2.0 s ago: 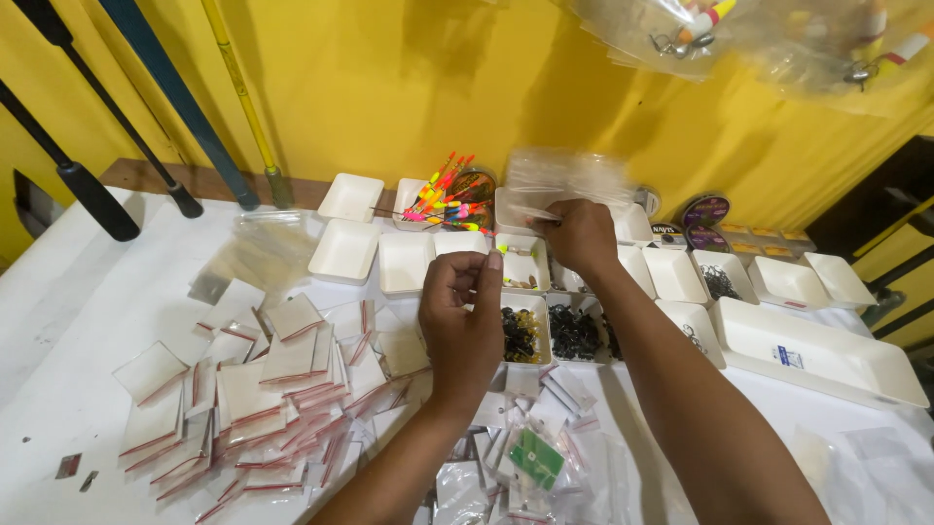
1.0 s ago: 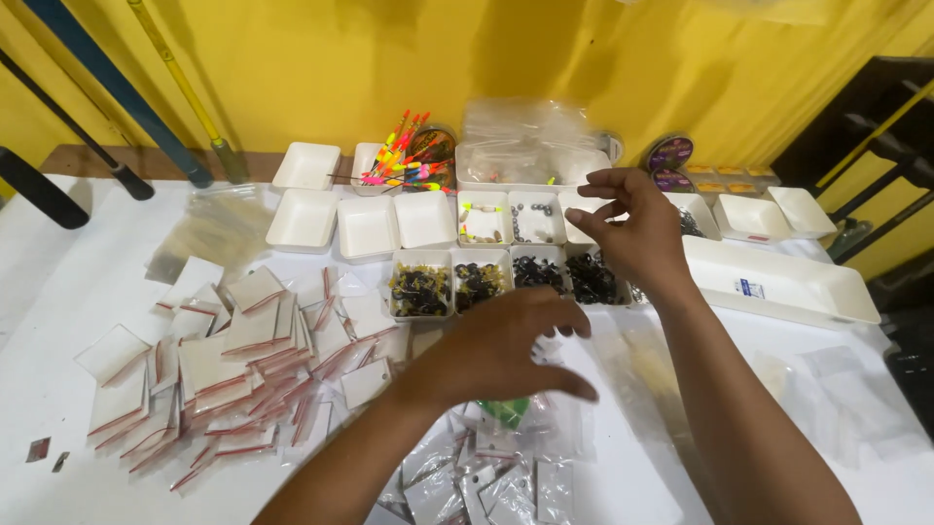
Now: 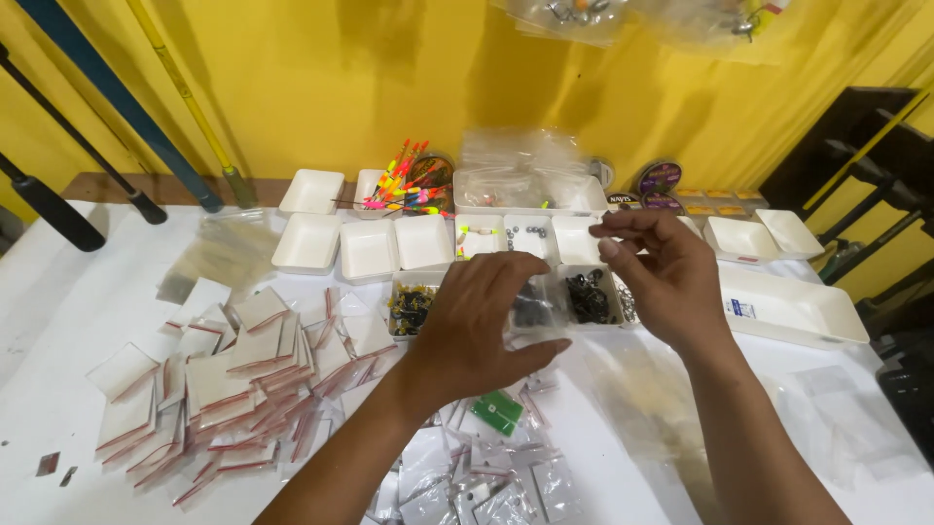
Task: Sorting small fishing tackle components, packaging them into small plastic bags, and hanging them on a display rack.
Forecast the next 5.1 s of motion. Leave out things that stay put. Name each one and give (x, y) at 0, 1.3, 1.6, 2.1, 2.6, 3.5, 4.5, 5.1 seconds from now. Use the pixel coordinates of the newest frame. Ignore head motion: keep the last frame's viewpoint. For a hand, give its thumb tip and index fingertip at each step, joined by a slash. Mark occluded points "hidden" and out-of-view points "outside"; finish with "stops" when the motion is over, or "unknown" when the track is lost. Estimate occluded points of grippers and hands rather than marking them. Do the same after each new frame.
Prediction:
small clear zip bag with yellow bead: (534, 312) (524, 293) (523, 294) (526, 288) (494, 283) (479, 285) (474, 285) (472, 274)
left hand: (556, 346)/(549, 270) (525, 320)/(532, 245) (494, 296)/(535, 243) (531, 317)/(526, 240) (515, 293)/(491, 230) (501, 287)/(466, 231) stops
right hand: (600, 242)/(608, 223) (532, 317)/(508, 313) (534, 318)/(513, 315) (529, 316)/(507, 305) (557, 284)/(541, 270) (557, 243)/(555, 237) (547, 239)/(547, 238) (489, 253)/(488, 243)

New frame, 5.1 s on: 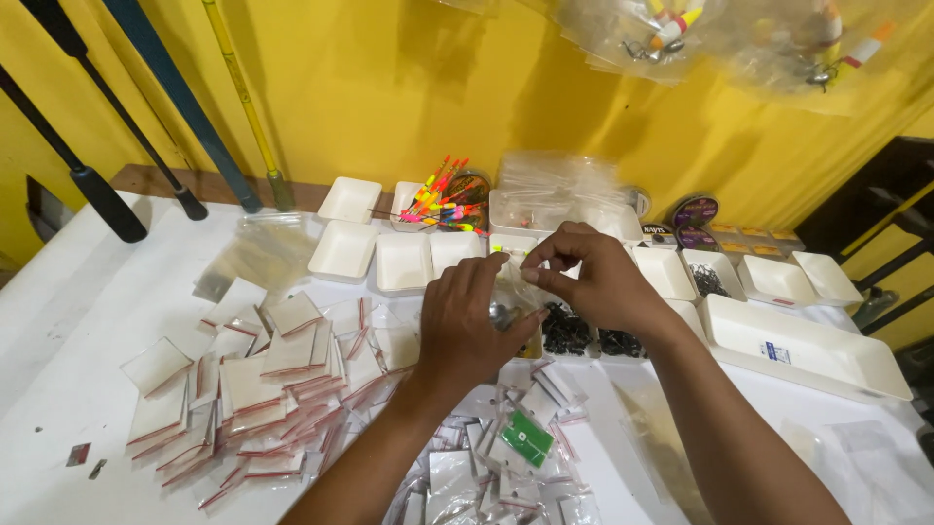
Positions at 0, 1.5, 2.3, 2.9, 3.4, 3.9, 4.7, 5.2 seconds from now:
small clear zip bag with yellow bead: (511, 296) (504, 282) (566, 322) (575, 326) (574, 325) (574, 326) (575, 339) (585, 345)
left hand: (537, 314)/(505, 255) (525, 298)/(488, 242) (579, 343)/(555, 275) (580, 358)/(561, 287) (579, 359)/(562, 289) (579, 358)/(563, 290) (603, 375)/(587, 307) (613, 381)/(589, 308)
right hand: (530, 276)/(528, 267) (546, 251)/(549, 242) (648, 293)/(643, 281) (666, 341)/(657, 325) (665, 339)/(666, 336) (677, 333)/(678, 329) (674, 315)/(672, 319) (614, 342)/(613, 340)

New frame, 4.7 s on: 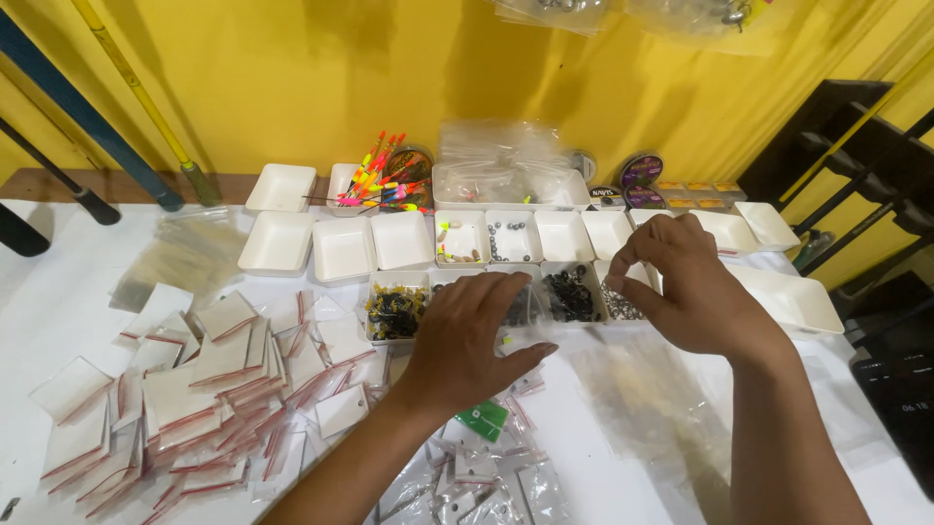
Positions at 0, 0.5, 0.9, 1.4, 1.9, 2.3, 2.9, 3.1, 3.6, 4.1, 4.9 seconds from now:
small clear zip bag with yellow bead: (520, 314) (529, 318) (522, 304) (518, 301) (523, 305) (513, 303) (482, 285) (464, 285) (466, 286) (465, 285) (447, 269)
stack of bagged fishing floats: (489, 165) (489, 165) (489, 165) (489, 165) (489, 165) (489, 165) (489, 165) (489, 165) (489, 165) (464, 163) (474, 138)
left hand: (549, 346)/(528, 280) (559, 351)/(530, 280) (550, 330)/(506, 263) (521, 294)/(514, 273) (504, 277)/(506, 278) (489, 274)/(496, 270) (454, 254)/(457, 258) (434, 250)/(440, 251) (446, 256)/(450, 255) (440, 251)/(445, 252) (400, 238)/(407, 242)
right hand: (616, 279)/(615, 283) (556, 312)/(555, 310) (562, 296)/(546, 293) (548, 307)/(564, 272) (540, 283)/(538, 278) (528, 286)/(526, 277) (515, 244)/(502, 243) (501, 201)/(506, 176) (475, 199)/(470, 130) (492, 184)/(474, 162) (497, 112)/(513, 93)

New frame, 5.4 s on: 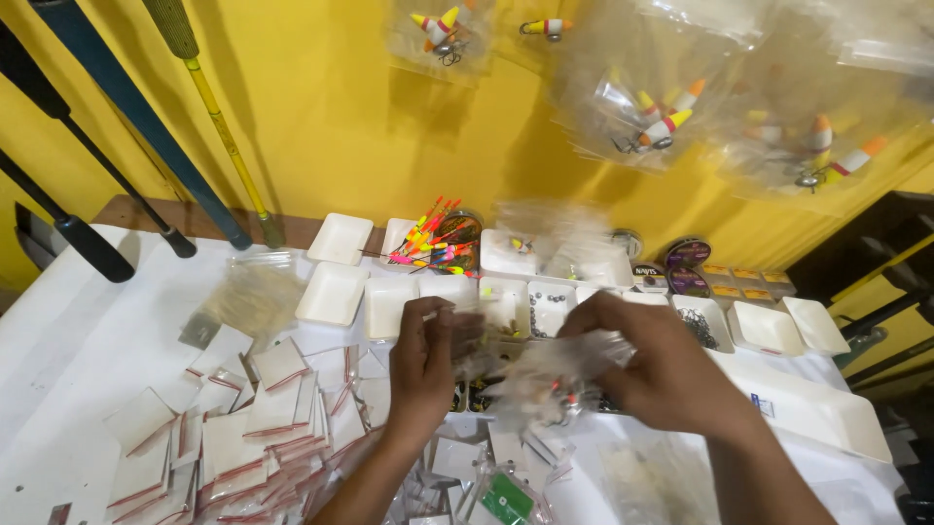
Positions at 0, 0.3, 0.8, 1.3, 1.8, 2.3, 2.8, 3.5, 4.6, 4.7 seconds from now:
small clear zip bag with yellow bead: (489, 350) (491, 357) (496, 370) (501, 385) hidden hidden hidden hidden hidden hidden
stack of bagged fishing floats: (552, 382) (512, 373) (503, 353) (464, 301) (411, 212) (401, 168) (422, 219) (439, 287) (466, 288) (464, 286)
clear bag with small red float and hooks: hidden hidden hidden hidden (423, 130) (403, 51) (422, 55) (432, 20) hidden hidden
left hand: (443, 315)/(450, 315) (494, 355)/(504, 329) (485, 328)/(490, 330) (509, 349)/(454, 266) (464, 255)/(398, 165) (454, 200)/(389, 112) (458, 245)/(411, 172) (477, 307)/(446, 227) (473, 281)/(450, 233) (473, 280)/(449, 234)
right hand: (619, 369)/(569, 340) (520, 350)/(512, 330) (509, 304)/(529, 285) (496, 242)/(514, 229) (464, 84)/(476, 67) outside outside (454, 234)/(476, 210) (453, 5)/outside outside

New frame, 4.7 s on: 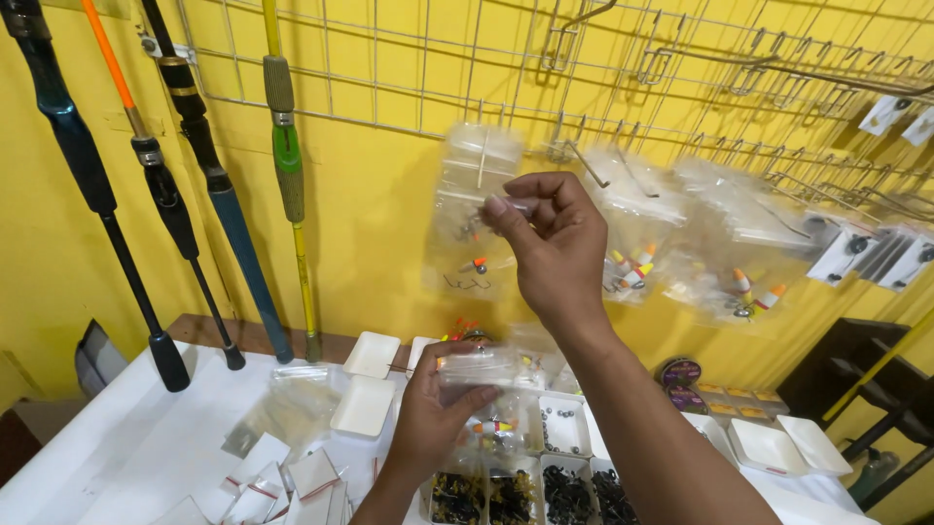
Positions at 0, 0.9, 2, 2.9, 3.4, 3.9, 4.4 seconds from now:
stack of bagged fishing floats: (492, 394) (486, 392) (484, 420) (482, 387) (474, 391) (478, 396) (488, 403)
clear bag with orange float and hooks: (470, 245) (468, 208) (468, 208) hidden hidden hidden hidden
clear bag with striped float: hidden hidden (480, 315) (465, 232) (456, 221) stops
clear bag with striped float: hidden hidden hidden hidden hidden (476, 337) (469, 282)
left hand: (496, 391)/(476, 352) (488, 376)/(471, 350) (492, 400)/(468, 365) (486, 370)/(464, 334) (479, 373)/(458, 341) (491, 376)/(464, 339) (489, 381)/(463, 346)
right hand: (493, 202)/(511, 195) (484, 299)/(516, 259) (502, 273)/(518, 267) (496, 188)/(510, 184) (478, 353)/(499, 319) (499, 303)/(506, 306) (504, 220)/(516, 225)

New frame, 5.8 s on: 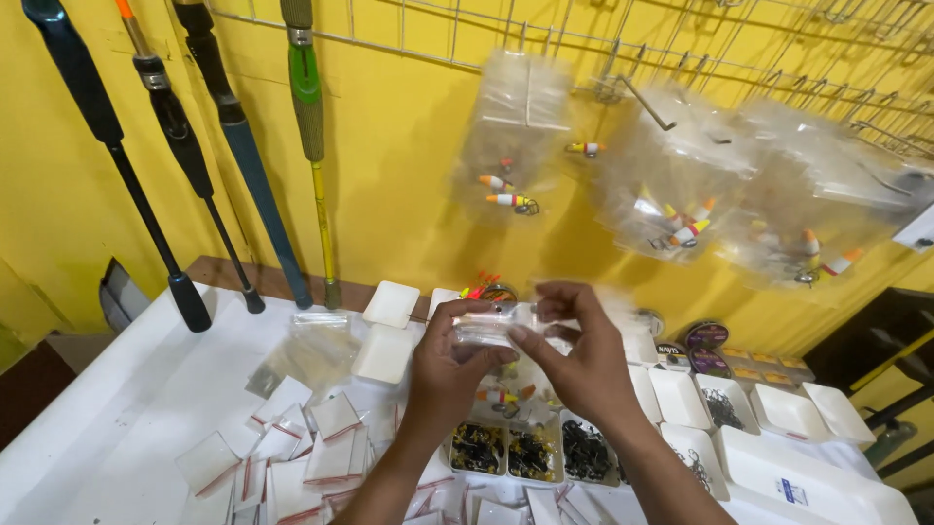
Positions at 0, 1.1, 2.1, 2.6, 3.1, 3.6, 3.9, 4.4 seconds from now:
stack of bagged fishing floats: (504, 362) (518, 368) (512, 353) (512, 352) (508, 365) (486, 361) stops
clear bag with striped float: hidden (515, 239) (508, 197) (502, 154) (502, 154) (502, 154) hidden hidden
clear bag with large striped float: hidden hidden hidden hidden (534, 361) (536, 259) (518, 212) (515, 193)
left hand: (510, 349)/(490, 312) (533, 359)/(483, 281) (515, 348)/(472, 274) (516, 349)/(474, 276) (515, 356)/(476, 289) (494, 348)/(467, 295) stops
right hand: (514, 332)/(537, 294) (548, 182)/(589, 162) (549, 133)/(587, 121) (545, 163)/(605, 116) (531, 338)/(548, 326) (547, 220)/(568, 197) (534, 160)/(561, 134) (527, 137)/(559, 117)

